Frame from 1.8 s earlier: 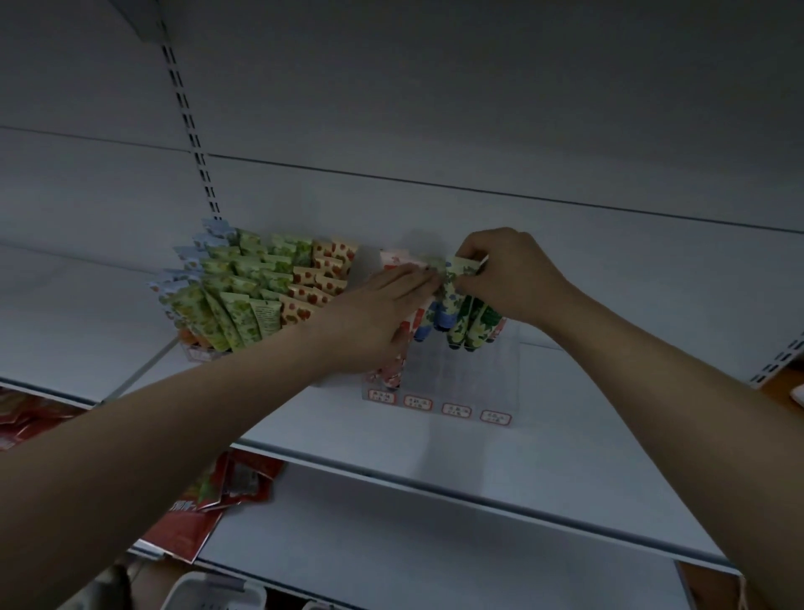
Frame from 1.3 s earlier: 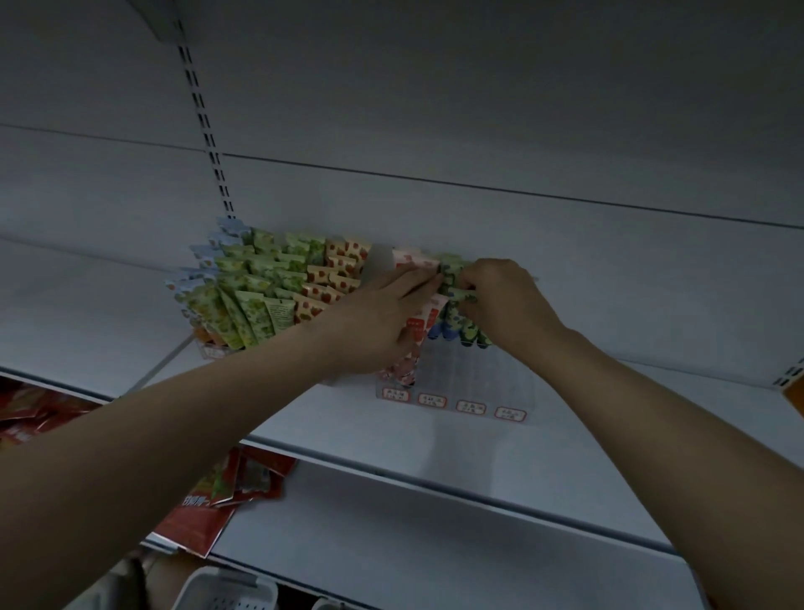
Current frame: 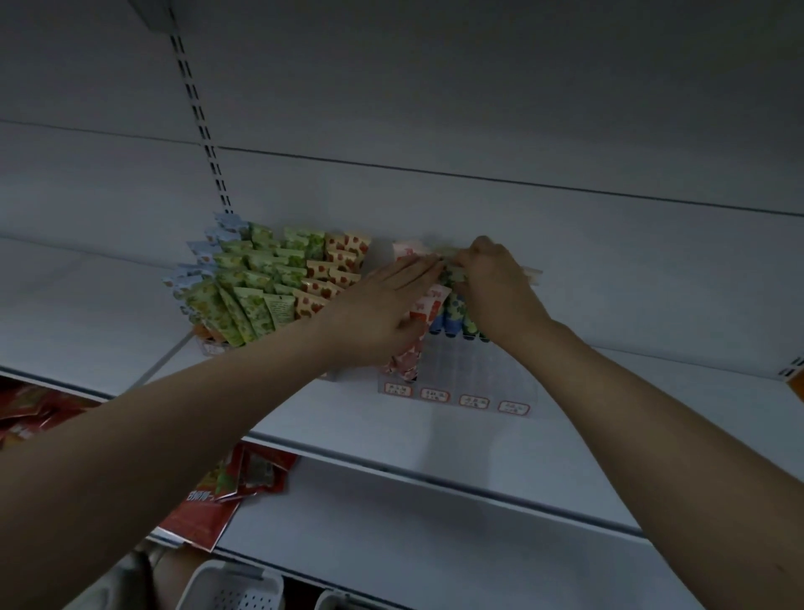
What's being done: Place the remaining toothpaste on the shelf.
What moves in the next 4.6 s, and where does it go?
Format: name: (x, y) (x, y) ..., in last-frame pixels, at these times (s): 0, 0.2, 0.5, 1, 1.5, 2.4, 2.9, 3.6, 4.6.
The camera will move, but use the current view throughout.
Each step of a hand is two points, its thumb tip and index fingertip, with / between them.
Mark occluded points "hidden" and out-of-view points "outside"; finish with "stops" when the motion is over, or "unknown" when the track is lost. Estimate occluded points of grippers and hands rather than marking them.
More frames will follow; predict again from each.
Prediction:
green floral tube with blue end: (454, 311) (457, 304) (461, 295) stops
left hand: (422, 315)/(435, 258) (422, 300)/(433, 258) (411, 263)/(420, 250) (379, 287)/(356, 264) (388, 360)/(381, 347) (382, 359)/(381, 351) (387, 369)/(372, 352) outside outside
right hand: (477, 283)/(456, 269) (455, 287)/(446, 285) (397, 353)/(418, 333) (404, 358)/(410, 350) (401, 369)/(410, 354) (400, 364)/(411, 354) (419, 384)/(431, 405) outside outside

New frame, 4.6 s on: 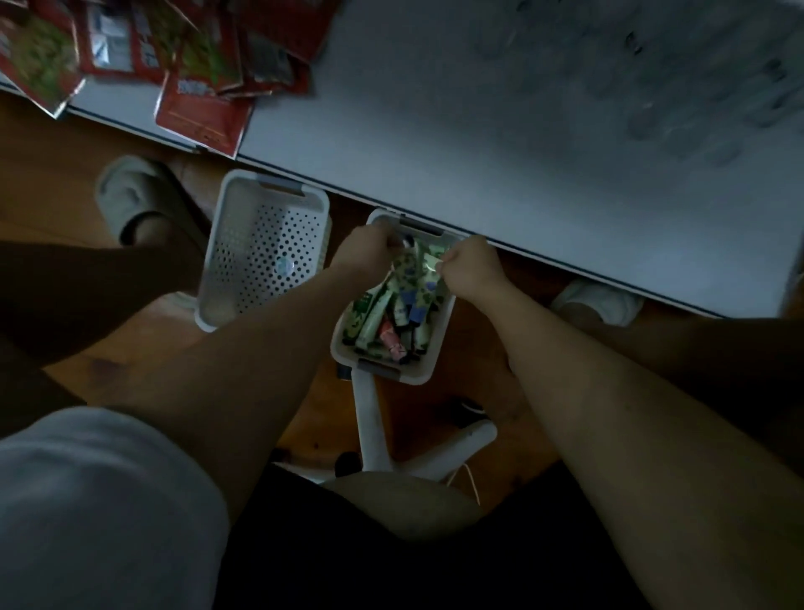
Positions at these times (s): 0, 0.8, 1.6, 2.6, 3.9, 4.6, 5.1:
green floral tube with blue end: (427, 284) (619, 127) hidden hidden hidden hidden hidden
green floral tube with blue end: (402, 267) (434, 70) outside outside outside outside hidden
left hand: (395, 247)/(397, 243) outside unknown
right hand: (446, 266)/(450, 271) outside/(642, 17) unknown

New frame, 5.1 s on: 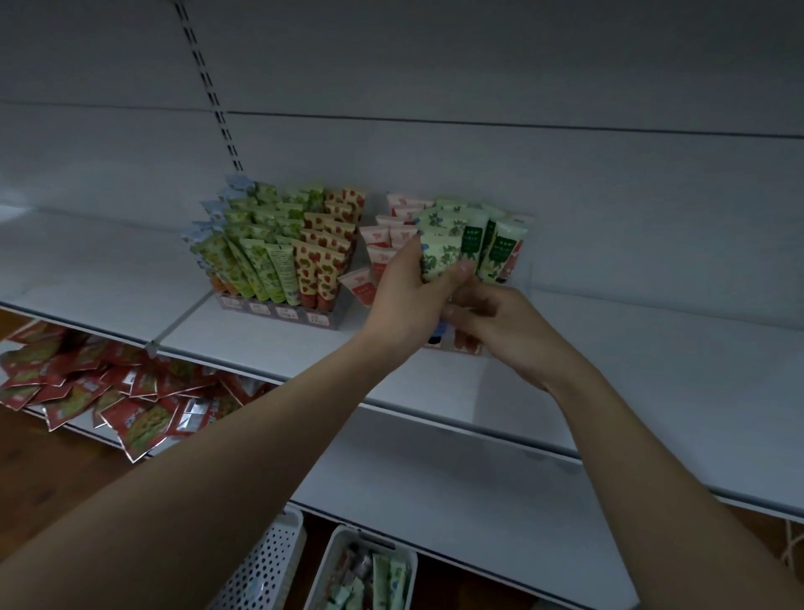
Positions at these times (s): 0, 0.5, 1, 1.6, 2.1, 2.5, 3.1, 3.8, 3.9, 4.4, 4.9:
green floral tube with blue end: (438, 274) (489, 260) (455, 262) (459, 263) (463, 264) (461, 260) (458, 254) stops
left hand: (462, 260)/(459, 245) (448, 367)/(458, 333) (443, 358)/(457, 344) (436, 365)/(459, 338) (438, 367)/(458, 344) (438, 369)/(455, 338) (422, 368)/(439, 344) (312, 501)/(312, 503) (303, 528)/(302, 537) outside outside
right hand: (442, 305)/(436, 309) (484, 273)/(494, 289) (453, 272)/(462, 281) (457, 277)/(463, 285) (459, 279)/(468, 290) (456, 287)/(464, 287) (450, 304)/(448, 318) (351, 504)/(353, 521) (348, 541)/(350, 562) outside outside

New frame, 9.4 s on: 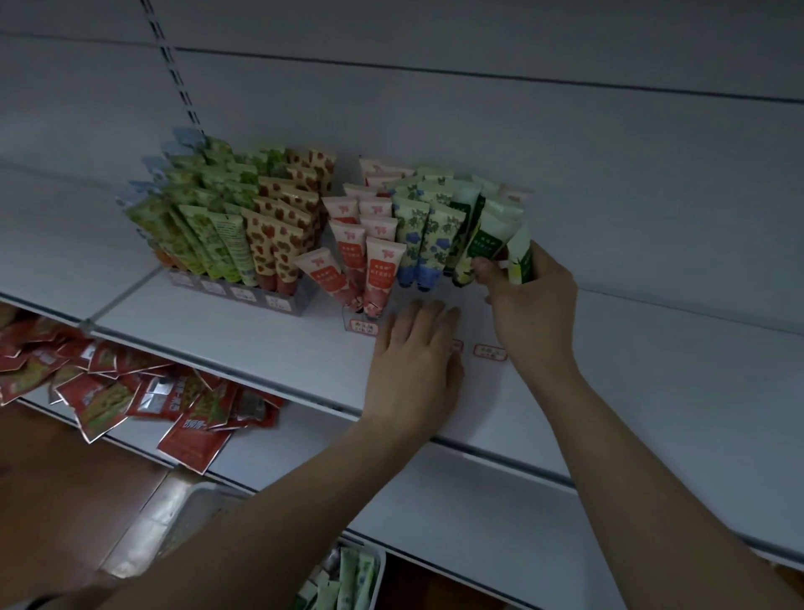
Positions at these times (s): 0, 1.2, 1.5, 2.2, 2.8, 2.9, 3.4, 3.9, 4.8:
pale tube with dark green label: (485, 241) (460, 246) (452, 254) (459, 241) (454, 250) stops
pale tube with dark green label: (519, 260) (489, 255) (489, 262) (489, 253) (503, 254) (514, 250) (496, 251) (479, 254) (474, 252)
left hand: (447, 353)/(447, 314) (443, 362)/(446, 327) (441, 364)/(446, 327) (436, 311)/(459, 272) (465, 226)/(465, 210) (467, 227)/(464, 206) (469, 225)/(467, 205) (467, 228)/(465, 207) (451, 240)/(458, 207)
right hand: (478, 256)/(484, 245) (452, 258)/(465, 250) (440, 262)/(458, 251) (461, 260)/(464, 264) (474, 256)/(481, 269) (502, 252)/(498, 261) (492, 258)/(490, 261) (480, 260)/(482, 244) (477, 258)/(491, 242)

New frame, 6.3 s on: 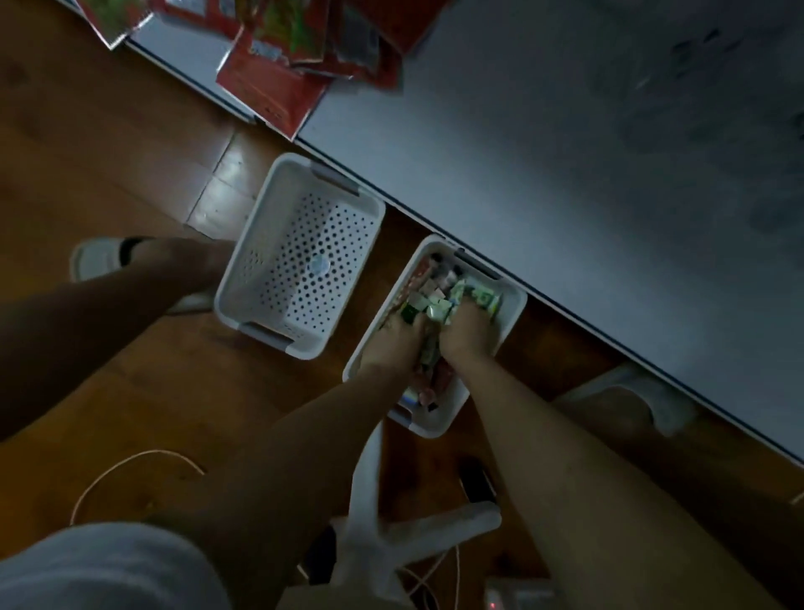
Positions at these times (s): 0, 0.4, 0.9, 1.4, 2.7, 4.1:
pale tube with dark green label: (411, 311) (445, 312) outside hidden hidden hidden
green floral tube with blue end: (457, 298) (491, 320) hidden hidden hidden hidden
left hand: (411, 357)/(419, 317) (433, 351)/(448, 298) unknown
right hand: (446, 322)/(454, 310) (484, 351)/(479, 309) unknown

